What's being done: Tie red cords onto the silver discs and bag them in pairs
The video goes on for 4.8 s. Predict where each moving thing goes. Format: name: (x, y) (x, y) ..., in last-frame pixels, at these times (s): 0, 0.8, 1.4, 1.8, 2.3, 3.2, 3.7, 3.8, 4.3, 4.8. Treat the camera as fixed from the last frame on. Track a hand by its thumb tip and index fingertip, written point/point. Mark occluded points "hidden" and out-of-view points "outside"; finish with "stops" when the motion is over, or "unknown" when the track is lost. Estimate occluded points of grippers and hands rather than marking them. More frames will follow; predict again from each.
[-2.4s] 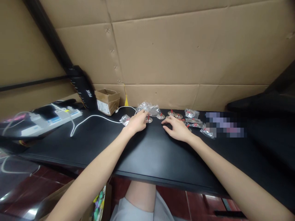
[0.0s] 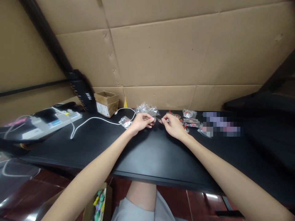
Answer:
silver disc with red cord: (153, 122) (155, 123) (156, 124) (156, 124) (156, 124) (158, 126) (156, 125) (157, 125) (157, 125) (160, 124)
left hand: (156, 119)/(154, 120) (156, 122)/(154, 120) (158, 125)/(156, 123) (157, 124)/(156, 123) (157, 126)/(156, 124) (157, 127)/(156, 125) (159, 128)/(156, 126) (159, 128)/(156, 126) (161, 117)/(160, 124) (159, 119)/(157, 121)
right hand: (163, 119)/(163, 122) (162, 115)/(168, 123) (162, 119)/(167, 125) (163, 120)/(167, 125) (162, 120)/(167, 126) (166, 117)/(171, 123) (160, 121)/(163, 126) (159, 121)/(162, 126) (159, 122)/(162, 127) (161, 117)/(162, 121)

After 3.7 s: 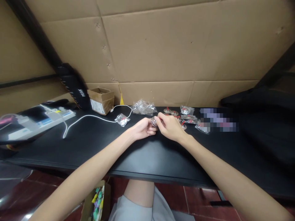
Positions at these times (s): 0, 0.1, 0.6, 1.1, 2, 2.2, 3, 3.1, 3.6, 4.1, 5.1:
silver disc with red cord: (154, 122) (155, 122) (155, 123) (157, 121) (157, 119) (158, 119) (156, 119) (156, 119) (155, 121) (156, 121) (160, 114)
silver disc with red cord: (155, 121) (156, 121) (156, 122) (158, 120) (157, 117) (158, 118) (156, 118) (156, 118) (155, 121) (156, 121) (161, 113)
left hand: (156, 125)/(154, 123) (157, 125)/(154, 123) (159, 114)/(157, 121) (157, 116)/(155, 118) (156, 117)/(155, 118) (156, 117)/(155, 118) (153, 117)/(154, 118) (153, 117)/(154, 118) (154, 118)/(154, 120) (154, 117)/(154, 120) (145, 115)/(147, 112)
right hand: (157, 118)/(161, 123) (157, 118)/(160, 123) (156, 119)/(160, 124) (159, 114)/(160, 118) (159, 114)/(160, 117) (159, 115)/(160, 116) (159, 117)/(159, 116) (160, 119)/(159, 114) (156, 125)/(156, 119) (158, 124)/(157, 120) (161, 116)/(164, 114)

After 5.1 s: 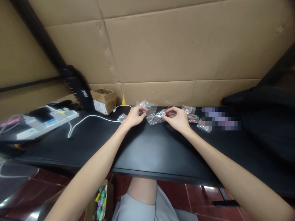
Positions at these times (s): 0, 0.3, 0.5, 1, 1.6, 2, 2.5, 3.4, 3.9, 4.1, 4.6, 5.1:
silver disc with red cord: (162, 114) (162, 119) (162, 119) (160, 121) (162, 123) (161, 125) (159, 125) (157, 126) stops
silver disc with red cord: (162, 113) (162, 118) (163, 118) (160, 120) (163, 123) (161, 124) (159, 124) (157, 125) stops
small clear plastic bag: (154, 119) (159, 122) (157, 126) (156, 126) (157, 124) (156, 124) stops
left hand: (147, 115)/(148, 112) (158, 122)/(158, 123) (156, 127)/(156, 126) (156, 128)/(157, 124) (156, 126)/(156, 122) (158, 129)/(160, 122) (158, 130)/(160, 123) (159, 130)/(160, 123) (158, 130)/(160, 123) stops
right hand: (162, 116)/(166, 113) (161, 114)/(167, 113) (159, 117)/(165, 115) (160, 125)/(162, 121) (161, 127)/(161, 123) (160, 128)/(159, 124) (160, 129)/(159, 125) (159, 128)/(160, 126) (158, 126)/(160, 125) (158, 127)/(161, 124) (158, 128)/(159, 126) (158, 128)/(157, 128)

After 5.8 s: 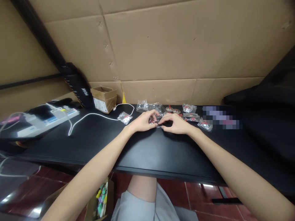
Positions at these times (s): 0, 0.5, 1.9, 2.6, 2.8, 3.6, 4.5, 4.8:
silver disc with red cord: (154, 122) (156, 124) (154, 124) (155, 129) (157, 129) (159, 125) stops
silver disc with red cord: (154, 122) (156, 123) (154, 123) (156, 128) (157, 128) (159, 125) stops
small clear plastic bag: (154, 122) (156, 124) (154, 123) (155, 128) (156, 128) (158, 125) stops
left hand: (158, 125)/(160, 117) (157, 131)/(161, 115) (158, 131)/(160, 112) (158, 122)/(155, 113) (157, 123)/(155, 120) (161, 121)/(158, 122) (156, 122)/(156, 120) (155, 122)/(155, 120)
right hand: (163, 128)/(159, 126) (161, 130)/(159, 125) (160, 122)/(163, 113) (159, 124)/(161, 114) (160, 124)/(162, 113) (163, 120)/(160, 109) (162, 122)/(160, 118) (162, 121)/(159, 119)

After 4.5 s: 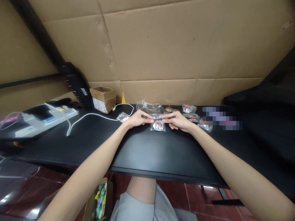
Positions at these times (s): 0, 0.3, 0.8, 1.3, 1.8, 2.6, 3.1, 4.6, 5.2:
silver disc with red cord: (158, 126) (158, 126) (158, 127) (158, 127) (158, 127) (156, 125) (152, 122) (125, 114) (125, 114)
silver disc with red cord: (158, 125) (158, 125) (158, 126) (158, 126) (158, 126) (156, 125) (152, 122) (126, 114) (126, 114)
small clear plastic bag: (158, 124) (158, 124) (158, 126) (158, 126) (158, 127) (156, 125) (151, 122) (125, 114) (125, 114)
left hand: (155, 122)/(155, 120) (154, 122)/(154, 120) (152, 123)/(155, 122) (154, 121)/(154, 123) (156, 129)/(154, 123) (154, 132)/(156, 121) (151, 120)/(150, 118) (158, 130)/(157, 124) (155, 133)/(158, 128)
right hand: (162, 122)/(159, 118) (161, 121)/(159, 119) (163, 122)/(159, 121) (160, 120)/(160, 123) (159, 128)/(159, 122) (161, 130)/(161, 123) (159, 121)/(159, 123) (166, 115)/(161, 111) (165, 115)/(161, 116)

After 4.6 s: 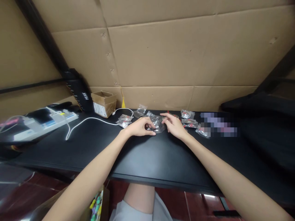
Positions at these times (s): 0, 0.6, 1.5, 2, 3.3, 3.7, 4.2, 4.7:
small clear plastic bag: (156, 126) (154, 130) (148, 134) (149, 132) (154, 126) (151, 130) stops
small clear plastic bag: (157, 120) (157, 123) (157, 106) (145, 110) stops
left hand: (156, 135)/(156, 129) (154, 138)/(157, 134) (151, 131)/(153, 130) (151, 127)/(152, 127) (154, 126)/(156, 123) (153, 124)/(154, 119) (160, 124)/(161, 114) (160, 123)/(159, 122)
right hand: (165, 120)/(160, 117) (164, 120)/(160, 121) (163, 119)/(162, 110) (161, 123)/(159, 116) (171, 122)/(169, 121) (165, 122)/(164, 119) (162, 114)/(162, 116) (161, 116)/(161, 114)

